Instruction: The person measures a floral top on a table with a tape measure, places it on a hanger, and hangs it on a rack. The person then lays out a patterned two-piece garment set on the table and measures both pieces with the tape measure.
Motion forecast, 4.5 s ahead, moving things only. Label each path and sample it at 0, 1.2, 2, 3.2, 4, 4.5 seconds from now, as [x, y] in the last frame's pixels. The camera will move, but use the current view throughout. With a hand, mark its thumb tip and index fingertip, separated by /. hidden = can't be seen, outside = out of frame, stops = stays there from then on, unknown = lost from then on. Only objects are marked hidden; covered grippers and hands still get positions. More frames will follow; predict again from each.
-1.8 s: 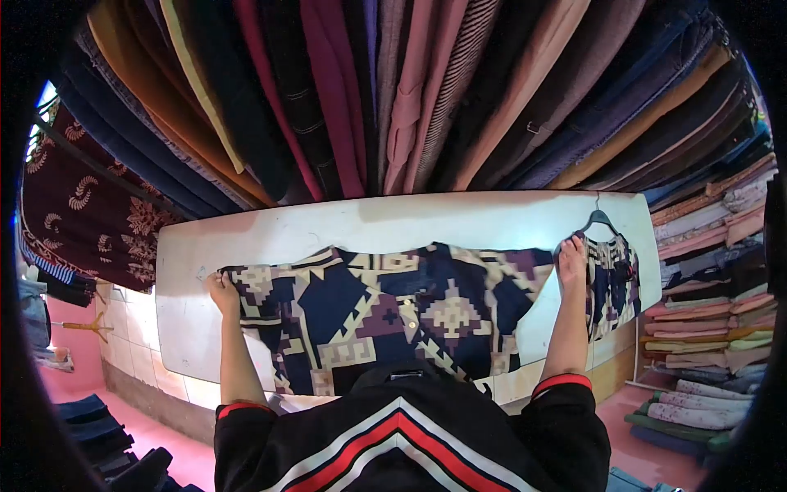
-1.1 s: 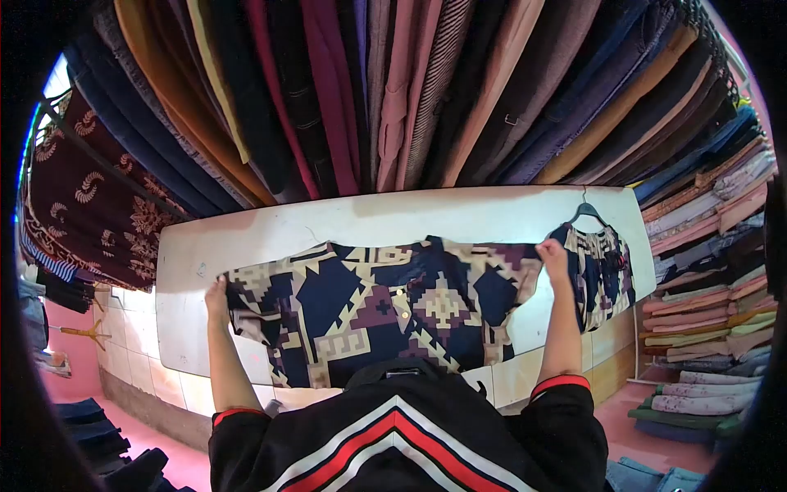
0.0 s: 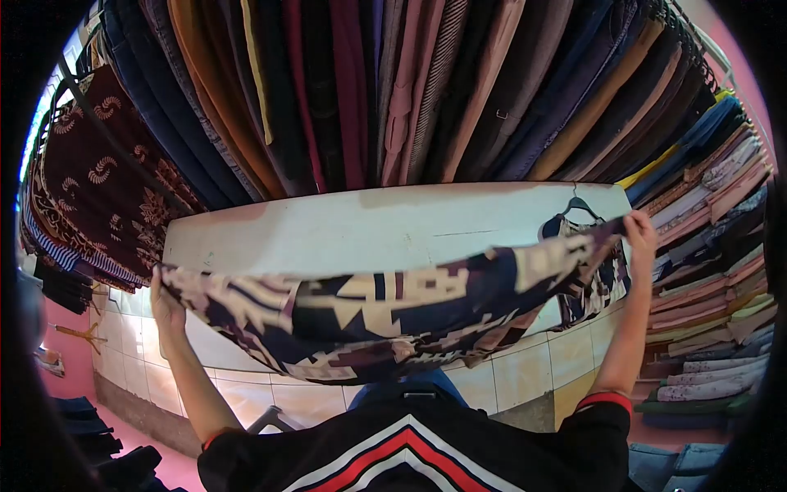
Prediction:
navy geometric patterned top: [384, 314] [392, 289] stops
round black and pink tape measure: [614, 247] [614, 247] [614, 247] [612, 248] [686, 250] [435, 278]
left hand: [155, 270]/[162, 262] [302, 233]/[295, 216] [367, 283]/[342, 257] [359, 290]/[338, 273] [368, 286]/[342, 271] [361, 284]/[339, 270]
right hand: [627, 217]/[627, 215] [464, 222]/[473, 201] [486, 271]/[509, 250] [612, 249]/[610, 242] [690, 245]/[688, 240] [449, 261]/[425, 265]

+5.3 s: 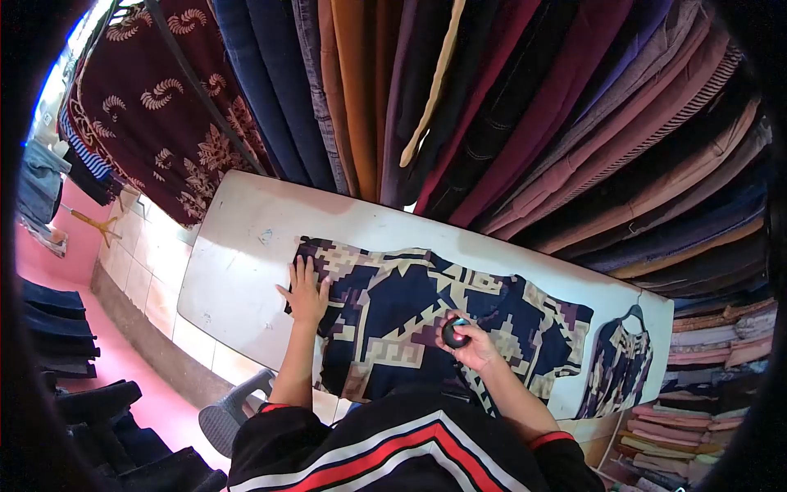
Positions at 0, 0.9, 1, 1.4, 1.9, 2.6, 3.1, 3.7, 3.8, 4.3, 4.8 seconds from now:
round black and pink tape measure: [455, 332] [463, 303] [460, 300] [457, 293] [555, 288] [608, 305] [607, 305] [565, 321] [520, 350] [629, 404] [621, 387]
left hand: [326, 280]/[308, 260] [308, 240]/[292, 239] [304, 238]/[288, 238] [303, 234]/[288, 235] [307, 234]/[294, 234] [301, 233]/[290, 235] [300, 234]/[288, 235] [426, 291]/[419, 286] [459, 330]/[452, 327] [387, 340]/[377, 310] [390, 338]/[379, 308]
right hand: [456, 329]/[451, 315] [454, 307]/[456, 306] [453, 304]/[455, 303] [448, 301]/[451, 300] [539, 296]/[545, 296] [594, 310]/[598, 308] [595, 309]/[597, 308] [529, 321]/[531, 316] [483, 348]/[486, 338] [626, 390]/[623, 389] [609, 370]/[607, 368]

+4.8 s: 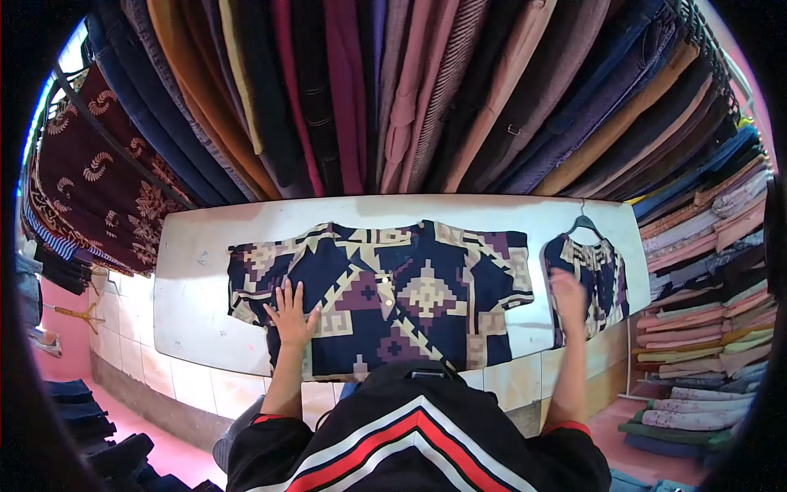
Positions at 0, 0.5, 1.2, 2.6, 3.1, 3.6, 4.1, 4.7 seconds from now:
round black and pink tape measure: [563, 289] [524, 286] [477, 268] [482, 237] [479, 228] [486, 227] [486, 226] [589, 285]
left hand: [317, 309]/[298, 283] [313, 304]/[297, 281] [454, 265]/[454, 268] [457, 234]/[459, 235] [417, 221]/[399, 212] [414, 221]/[396, 211] [414, 220]/[399, 213] [466, 275]/[468, 246]
right hand: [555, 281]/[553, 279] [517, 282]/[517, 283] [473, 266]/[476, 264] [474, 237]/[473, 236] [471, 229]/[472, 229] [482, 227]/[484, 229] [482, 228]/[485, 227] [583, 280]/[583, 278]

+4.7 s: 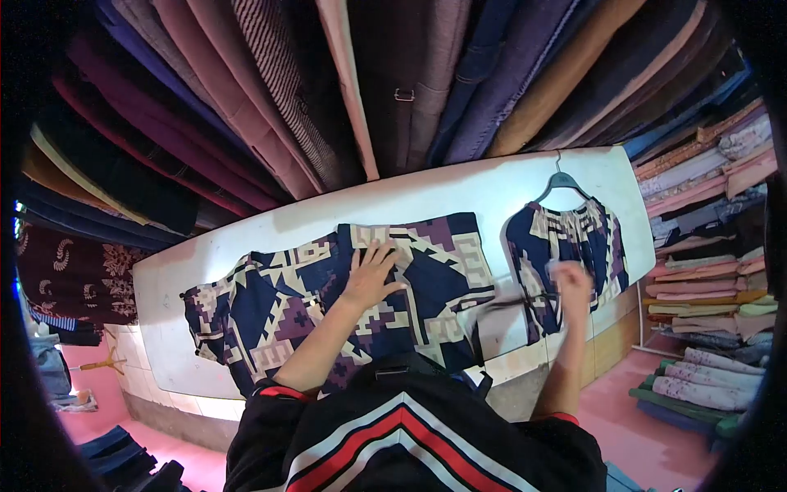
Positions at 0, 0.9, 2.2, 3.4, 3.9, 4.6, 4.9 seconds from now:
round black and pink tape measure: [566, 278] [463, 310] [476, 322] [507, 217] [496, 211] [485, 201] [485, 201]
left hand: [400, 284]/[398, 249] [442, 290]/[443, 292] [409, 224]/[403, 218] [399, 217]/[394, 217] [400, 213]/[396, 215] [406, 219]/[400, 216] [406, 219]/[399, 216]
right hand: [557, 271]/[557, 268] [453, 306]/[451, 302] [474, 323]/[470, 315] [503, 226]/[503, 209] [494, 220]/[490, 205] [490, 205]/[480, 198] [495, 205]/[481, 197]

